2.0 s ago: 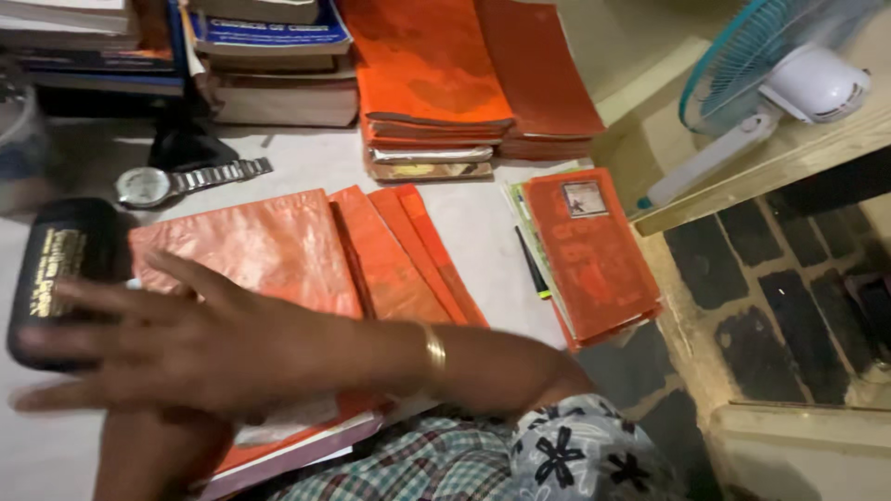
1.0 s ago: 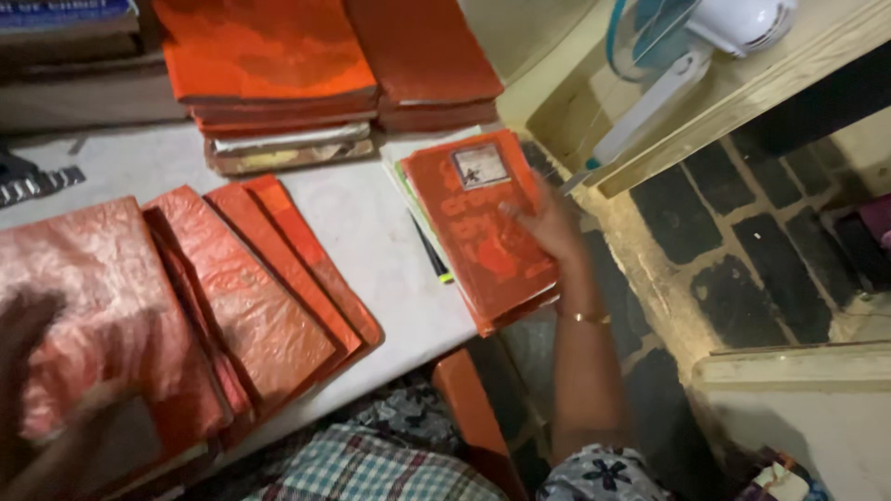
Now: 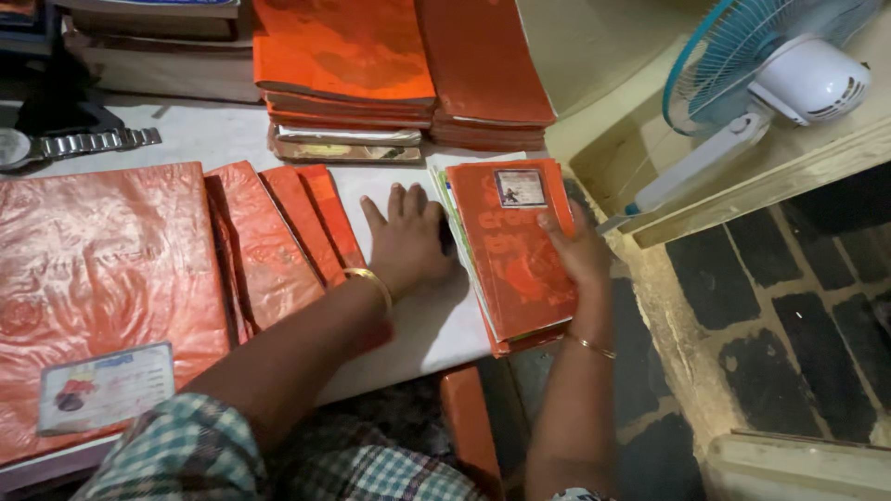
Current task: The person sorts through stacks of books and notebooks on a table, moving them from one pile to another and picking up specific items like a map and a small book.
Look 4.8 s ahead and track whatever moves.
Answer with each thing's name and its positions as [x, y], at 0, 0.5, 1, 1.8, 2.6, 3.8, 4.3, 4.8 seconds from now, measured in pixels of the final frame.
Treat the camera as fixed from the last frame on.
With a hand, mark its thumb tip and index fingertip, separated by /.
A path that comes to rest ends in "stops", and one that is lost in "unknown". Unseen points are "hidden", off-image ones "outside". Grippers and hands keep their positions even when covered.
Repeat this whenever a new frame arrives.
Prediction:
black and yellow highlighter: [445, 234] [339, 182] [169, 176] [124, 131] outside hidden hidden hidden
small dark orange book cover with label: [512, 248] [480, 253] [406, 276] [439, 222] [439, 222] [439, 222] [357, 247] [363, 234]
stack of orange and green notebooks: [501, 262] [474, 268] [386, 291] [459, 253] stops
left hand: [453, 251]/[429, 210] [356, 172]/[336, 139] [171, 163]/[182, 147] [118, 142]/[119, 113] [111, 131]/[117, 105] [112, 145]/[125, 120] [185, 209]/[190, 179] [320, 220]/[294, 188]
right hand: [540, 219]/[567, 199] [507, 225]/[539, 205] [423, 240]/[468, 183] [73, 85]/[45, 55] outside [104, 321]/[44, 247] [381, 304]/[415, 245] [393, 309]/[419, 257]

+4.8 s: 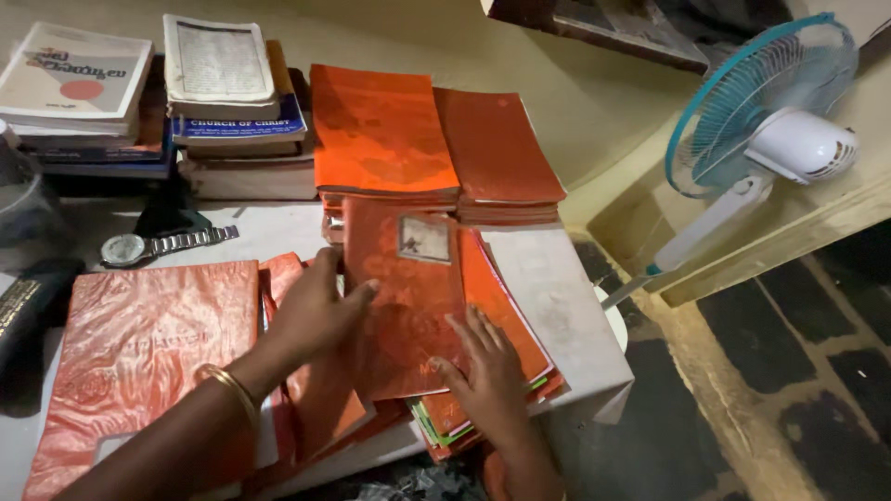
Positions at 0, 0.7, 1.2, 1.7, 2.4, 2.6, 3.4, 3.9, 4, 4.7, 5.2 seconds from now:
small dark orange book cover with label: [405, 299] [531, 353] [478, 332] [488, 330] [484, 315] stops
large glossy orange notebook cover: [150, 376] [150, 376] [150, 376] [150, 376] [150, 376] [150, 376] [213, 366] [295, 351] [297, 354] [249, 175] [325, 72]
left hand: [374, 288]/[351, 265] [482, 405]/[514, 383] [392, 326]/[366, 270] [444, 301]/[382, 257] [378, 327]/[348, 269] [324, 376]/[297, 310] [186, 424]/[125, 395] [323, 473]/[260, 367] [337, 489]/[279, 369] [189, 234]/[202, 213] [305, 134]/[311, 126]
right hand: [435, 361]/[455, 315] [629, 350]/[570, 322] [556, 343]/[559, 311] [532, 328]/[555, 297] [430, 383]/[445, 322] [454, 371]/[465, 315] [345, 411]/[344, 361] [376, 369]/[400, 312] [385, 373]/[406, 316] [455, 226]/[490, 164] [372, 148]/[370, 122]

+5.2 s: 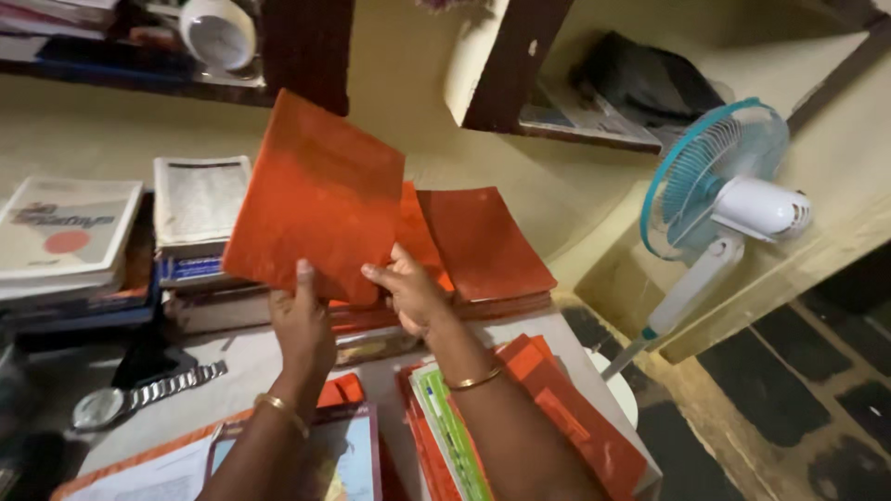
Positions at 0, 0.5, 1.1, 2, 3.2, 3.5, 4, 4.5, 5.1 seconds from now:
large glossy orange notebook cover: [320, 199] [465, 196] [492, 237] [484, 228] [479, 238] stops
India map booklet: [313, 459] [313, 459] [313, 459] [313, 459] [313, 459] [313, 459] [313, 459] [313, 459] outside
left hand: [303, 260]/[308, 249] [381, 292]/[373, 258] [389, 328]/[385, 278] [387, 324]/[383, 276] [386, 330]/[382, 277] [381, 327]/[380, 275] [357, 297]/[339, 258] [302, 372]/[265, 343] outside/[187, 497]
right hand: [370, 261]/[366, 234] [519, 226]/[524, 208] [550, 261]/[557, 249] [538, 249]/[541, 234] [571, 257]/[566, 267] [558, 249]/[592, 253] [368, 278]/[377, 238] [355, 292]/[367, 252] [354, 298]/[363, 261]

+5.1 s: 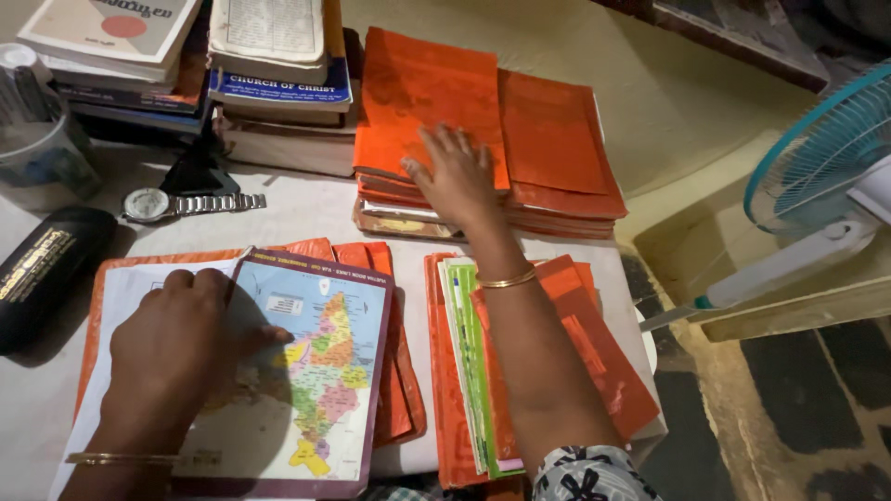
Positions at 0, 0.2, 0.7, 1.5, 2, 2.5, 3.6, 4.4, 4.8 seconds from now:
India map booklet: [285, 369] [290, 353] [296, 344] [457, 62] [466, 75] [486, 82] [439, 101] [436, 93] [433, 89]
left hand: [286, 337]/[214, 299] [281, 325]/[214, 298] [275, 312]/[204, 276] [391, 195]/[342, 116] [404, 212]/[396, 142] [402, 210]/[388, 137] [409, 225]/[416, 149] [402, 203]/[370, 124] [402, 201]/[368, 125]
right hand: [405, 161]/[423, 125] [375, 180]/[380, 166] [346, 257]/[338, 235] [502, 132]/[531, 111] [468, 113]/[466, 110] [534, 135]/[564, 112] [484, 147]/[502, 108] [488, 137]/[494, 115] [488, 141]/[496, 114]

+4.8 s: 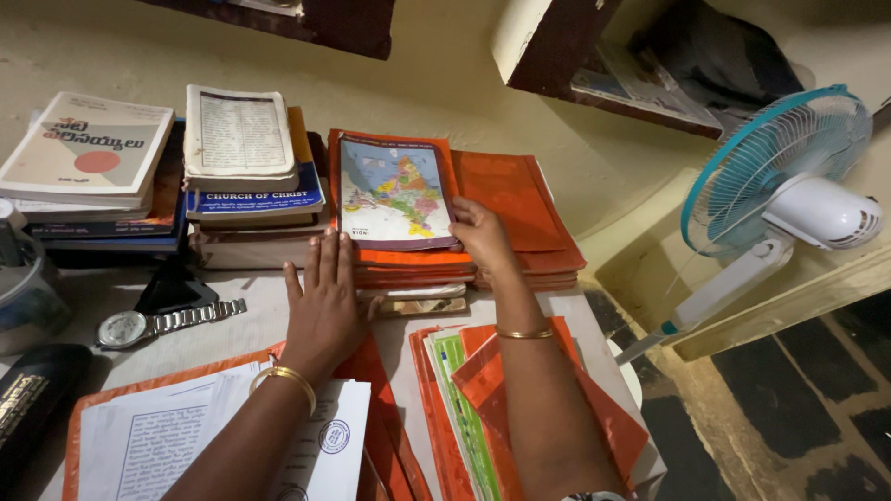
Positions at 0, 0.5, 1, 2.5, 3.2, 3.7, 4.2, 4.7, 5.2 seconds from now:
small dark orange book cover with label: [483, 387] [483, 387] [483, 387] [483, 387] [483, 387] [483, 387] [483, 387] [483, 387] [541, 404]
left hand: [382, 298]/[342, 235] [383, 296]/[342, 236] [382, 295]/[342, 236] [334, 264]/[325, 245] [340, 263]/[324, 238] [391, 290]/[378, 248] [390, 285]/[385, 244] [431, 339]/[433, 317] [420, 324]/[421, 296]
right hand: [451, 226]/[454, 200] [450, 225]/[453, 197] [448, 224]/[450, 199] [469, 227]/[467, 218] [454, 221]/[448, 203] [549, 169]/[550, 146] [519, 366]/[522, 334] [507, 391]/[531, 346] [596, 399]/[600, 393]

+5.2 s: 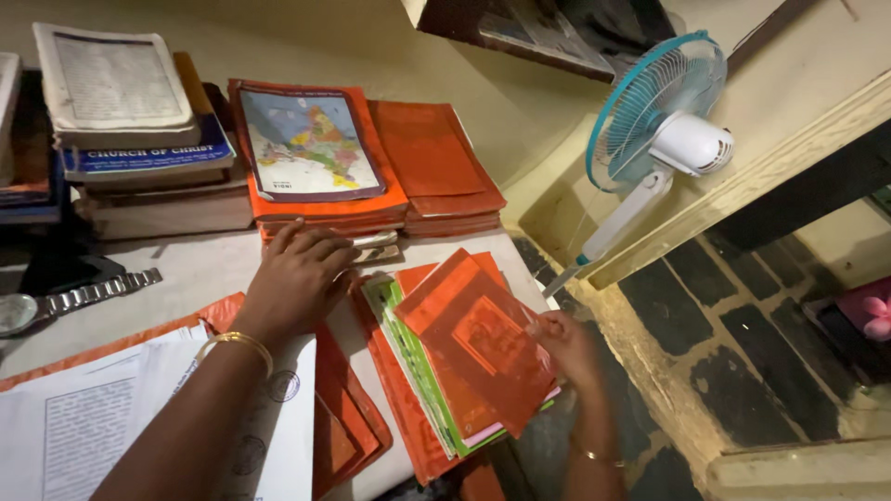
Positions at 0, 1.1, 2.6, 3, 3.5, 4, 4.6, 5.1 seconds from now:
small dark orange book cover with label: [482, 338] [412, 335] [412, 335] [412, 335] [412, 335] [412, 335] [412, 335] [460, 340]
India map booklet: [306, 142] [289, 142] [160, 303] [155, 182] [119, 59] [133, 92] stops
left hand: [356, 277]/[354, 250] [296, 257]/[272, 202] [174, 239]/[180, 214] [260, 225]/[262, 203] [254, 223]/[240, 199] [254, 229]/[244, 202] [275, 240]/[251, 208] [299, 261]/[295, 217]
right hand: [530, 329]/[533, 324] [324, 183]/[369, 168] [282, 246]/[268, 237] [273, 180]/[259, 172] [223, 105]/[216, 99] [228, 116]/[223, 114] [412, 274]/[443, 214] [487, 349]/[519, 314]

